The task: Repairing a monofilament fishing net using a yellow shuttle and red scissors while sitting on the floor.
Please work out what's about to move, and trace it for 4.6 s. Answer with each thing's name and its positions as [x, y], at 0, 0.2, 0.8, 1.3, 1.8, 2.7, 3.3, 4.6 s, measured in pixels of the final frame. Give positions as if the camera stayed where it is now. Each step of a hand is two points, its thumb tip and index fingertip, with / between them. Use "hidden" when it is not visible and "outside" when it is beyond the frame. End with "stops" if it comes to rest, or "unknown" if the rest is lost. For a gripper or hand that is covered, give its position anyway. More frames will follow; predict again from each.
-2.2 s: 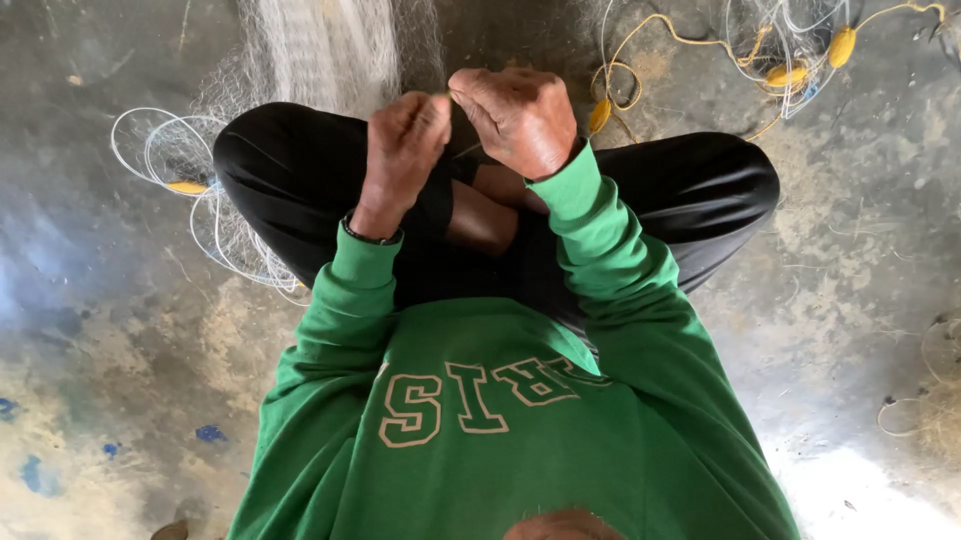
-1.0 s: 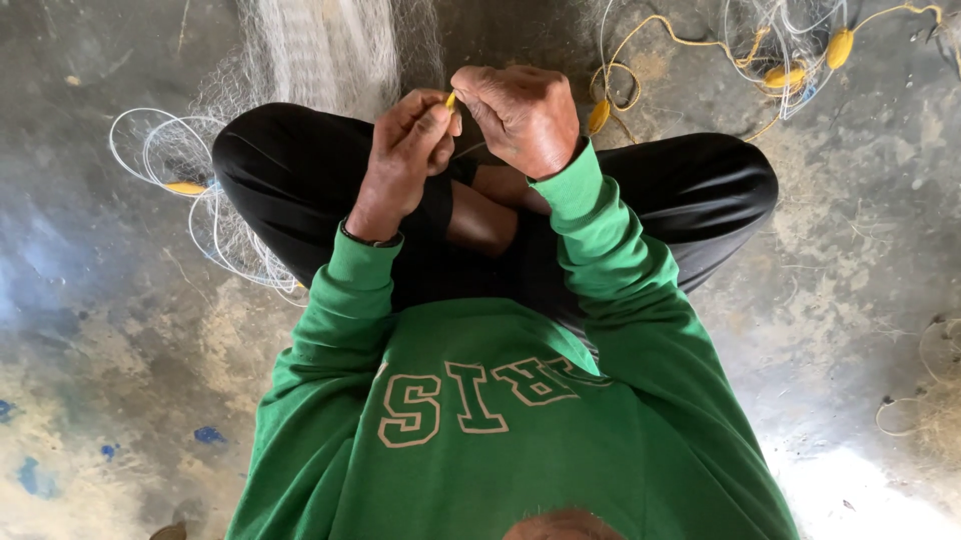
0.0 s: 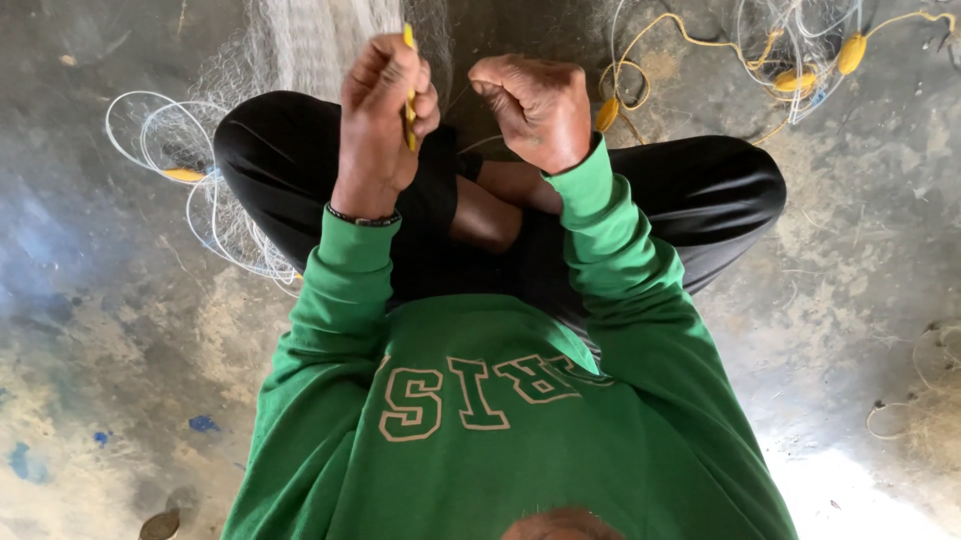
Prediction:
yellow netting shuttle: [410, 90] [452, 90] [440, 111] [386, 80] [471, 88] [398, 78] [472, 89] [465, 88]
left hand: [405, 52]/[414, 67] [449, 77]/[466, 89] [440, 72]/[453, 106] [342, 16]/[375, 35] [467, 90]/[479, 102] [372, 21]/[386, 39] [474, 100]/[487, 101] [464, 93]/[473, 102]
right hand: [483, 72]/[477, 85] [484, 75]/[480, 70] [480, 78]/[474, 79] [485, 107]/[450, 111] [485, 74]/[482, 73] [495, 87]/[459, 93] [483, 74]/[483, 72] [481, 75]/[478, 73]

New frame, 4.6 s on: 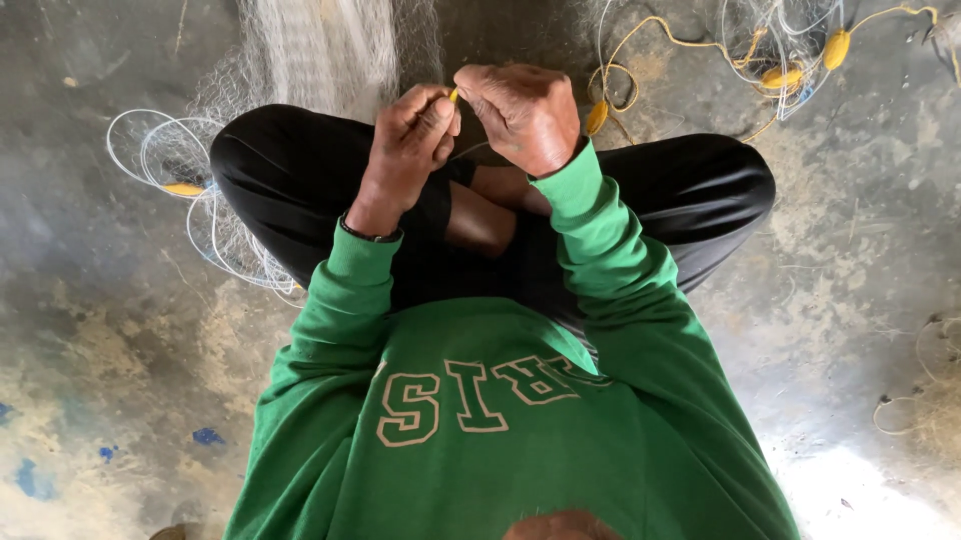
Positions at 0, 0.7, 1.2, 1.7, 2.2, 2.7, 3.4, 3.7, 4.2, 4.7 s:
yellow netting shuttle: [452, 98] [372, 83] [441, 81] [419, 114] [376, 96] [452, 97] [350, 89] [356, 95] [359, 96] [443, 94]
white monofilament fishing net: [327, 52] [307, 49] [328, 53] [329, 53] [314, 50] [334, 49] [315, 43] [313, 43] [309, 46] [333, 54]
left hand: [451, 102]/[460, 111] [328, 28]/[358, 52] [441, 90]/[446, 101] [417, 89]/[420, 113] [361, 45]/[367, 70] [446, 104]/[458, 112] [311, 42]/[343, 61] [337, 55]/[343, 73] [332, 56]/[342, 70] [442, 105]/[456, 104]
right hand: [465, 84]/[462, 83] [442, 145]/[432, 155] [455, 88]/[454, 65] [456, 89]/[450, 97] [476, 104]/[435, 109] [469, 76]/[475, 100] [441, 133]/[421, 138] [480, 128]/[442, 133] [476, 135]/[440, 136] [475, 82]/[469, 73]

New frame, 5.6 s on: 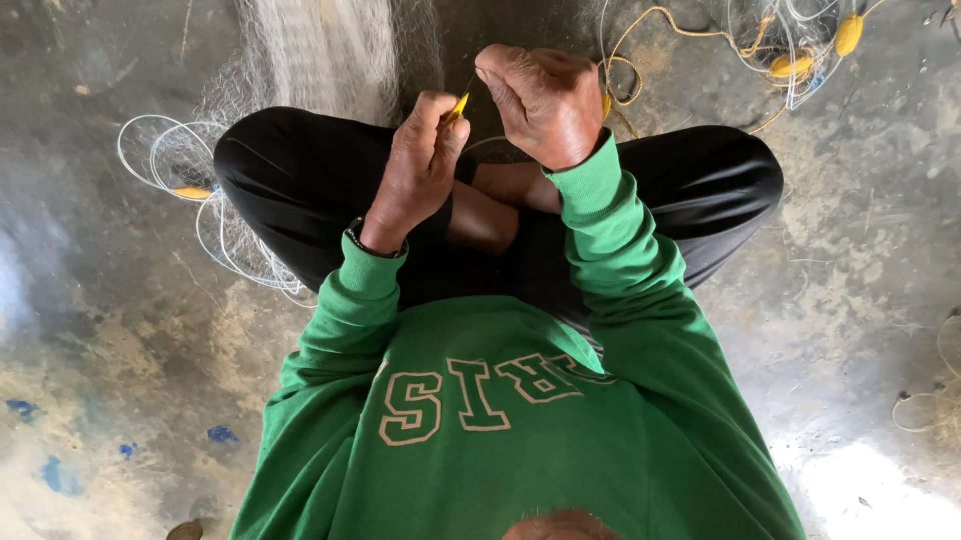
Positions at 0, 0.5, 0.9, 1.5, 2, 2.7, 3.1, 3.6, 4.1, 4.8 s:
yellow netting shuttle: [459, 106] [367, 83] [375, 86] [451, 93] [359, 97] [437, 84] [404, 93] [366, 103] [446, 97] [358, 88]
white monofilament fishing net: [330, 52] [305, 49] [300, 53] [319, 53] [304, 54] [319, 53] [326, 46] [317, 43] [329, 47] [304, 45]
left hand: [462, 122]/[462, 115] [338, 35]/[376, 77] [358, 39]/[362, 52] [453, 106]/[456, 121] [318, 41]/[354, 77] [430, 86]/[442, 102] [404, 91]/[405, 119] [341, 46]/[357, 71] [435, 97]/[449, 118] [321, 29]/[346, 47]
right hand: [482, 66]/[484, 62] [426, 141]/[426, 147] [465, 98]/[445, 110] [462, 79]/[465, 89] [421, 143]/[421, 148] [450, 84]/[445, 77] [459, 112]/[432, 89] [454, 98]/[425, 111] [458, 84]/[455, 92] [446, 111]/[423, 122]

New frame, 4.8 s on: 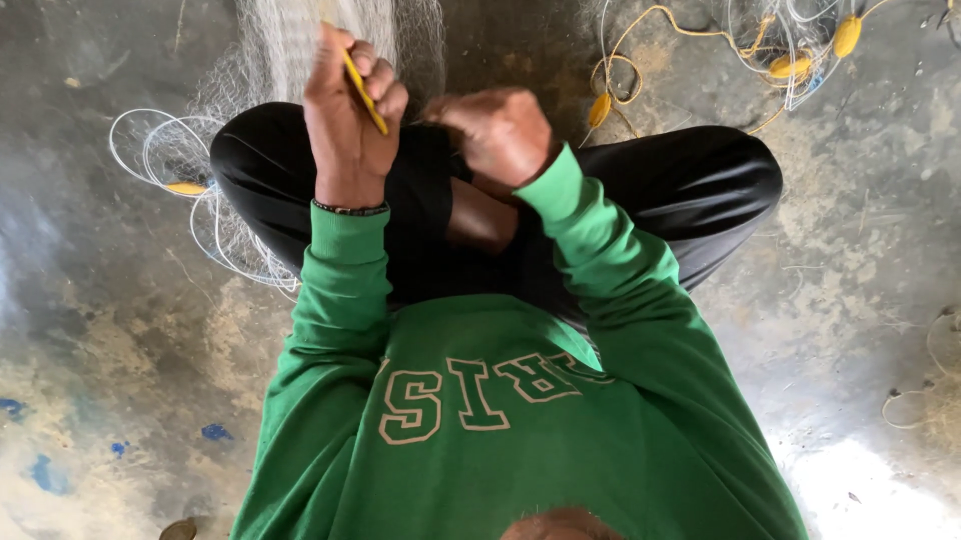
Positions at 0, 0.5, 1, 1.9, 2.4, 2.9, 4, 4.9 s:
yellow netting shuttle: [362, 89] [450, 101] [393, 102] [450, 96] [402, 103] [388, 87] [359, 71] [420, 100]
white monofilament fishing net: [308, 45] [329, 48] [320, 50] [326, 49] [325, 47] [314, 46] [306, 39] [318, 43]
left hand: [325, 29]/[350, 47] [442, 104]/[452, 108] [382, 60]/[395, 92] [441, 99]/[452, 117] [390, 53]/[400, 99] [372, 35]/[381, 54] [313, 22]/[344, 38] [421, 72]/[433, 86]
right hand: [450, 112]/[426, 123] [460, 84]/[458, 87] [452, 112]/[437, 114] [462, 79]/[458, 84] [442, 110]/[442, 118] [448, 93]/[448, 94] [440, 118]/[428, 129] [468, 79]/[460, 81]

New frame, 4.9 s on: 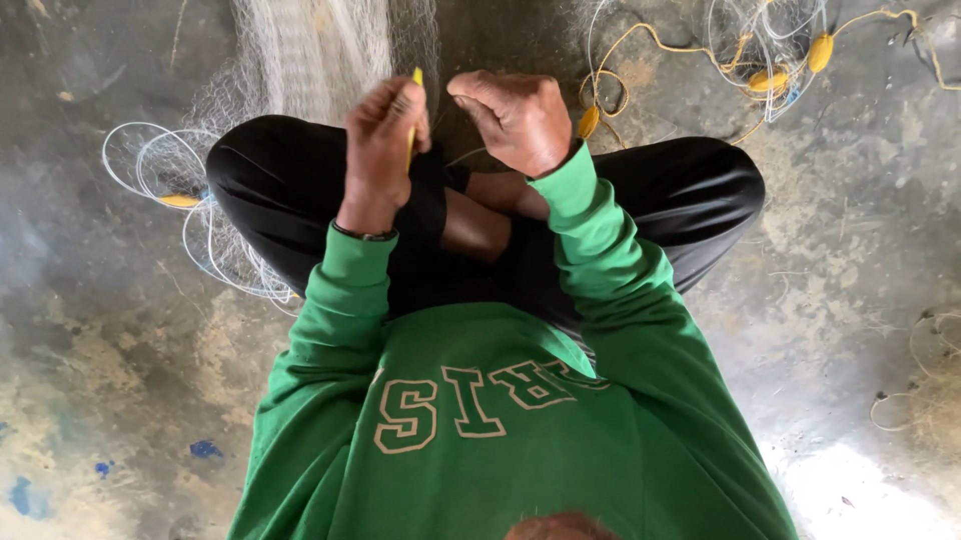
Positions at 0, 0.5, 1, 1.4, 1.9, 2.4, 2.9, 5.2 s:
yellow netting shuttle: [414, 112] [450, 96] [374, 87] [422, 118] [449, 110] [456, 113] [468, 130] hidden
white monofilament fishing net: [315, 57] [318, 54] [311, 53] [313, 59] [316, 60] [317, 62] [306, 111] [306, 111]
left hand: [416, 85]/[427, 99] [447, 107]/[450, 132] [339, 44]/[358, 52] [427, 93]/[428, 100] [455, 122]/[457, 124] [453, 126]/[459, 124] [459, 130]/[466, 166] [427, 195]/[400, 164]
right hand: [461, 92]/[454, 94] [460, 89]/[459, 75] [454, 138]/[423, 139] [458, 88]/[459, 101] [477, 76]/[482, 86] [502, 66]/[500, 72] [466, 160]/[450, 144] unknown

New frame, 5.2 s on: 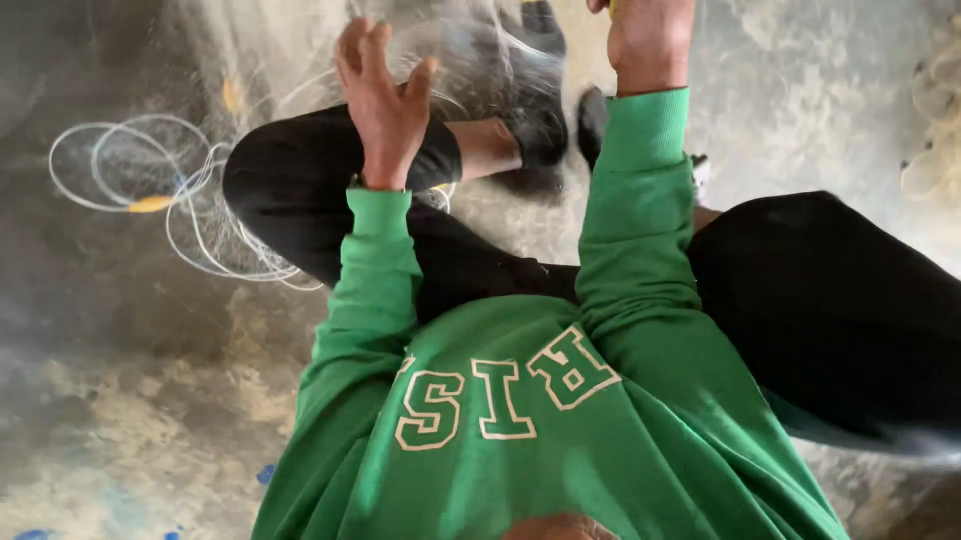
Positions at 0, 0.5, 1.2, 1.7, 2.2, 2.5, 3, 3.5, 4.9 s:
yellow netting shuttle: hidden hidden [324, 84] outside [500, 17] [494, 37] [492, 22] outside outside
white monofilament fishing net: [293, 52] [293, 52] [293, 52] [293, 52] [293, 52] [293, 52] [293, 52] outside outside
line with yellow floats: hidden [490, 69] [524, 7] [501, 55] [496, 48] outside outside stops
left hand: [429, 61]/[392, 31] [443, 118]/[424, 103] [403, 118]/[396, 123] [431, 54]/[441, 65] [362, 127]/[376, 114] [464, 138]/[467, 141] outside outside unknown

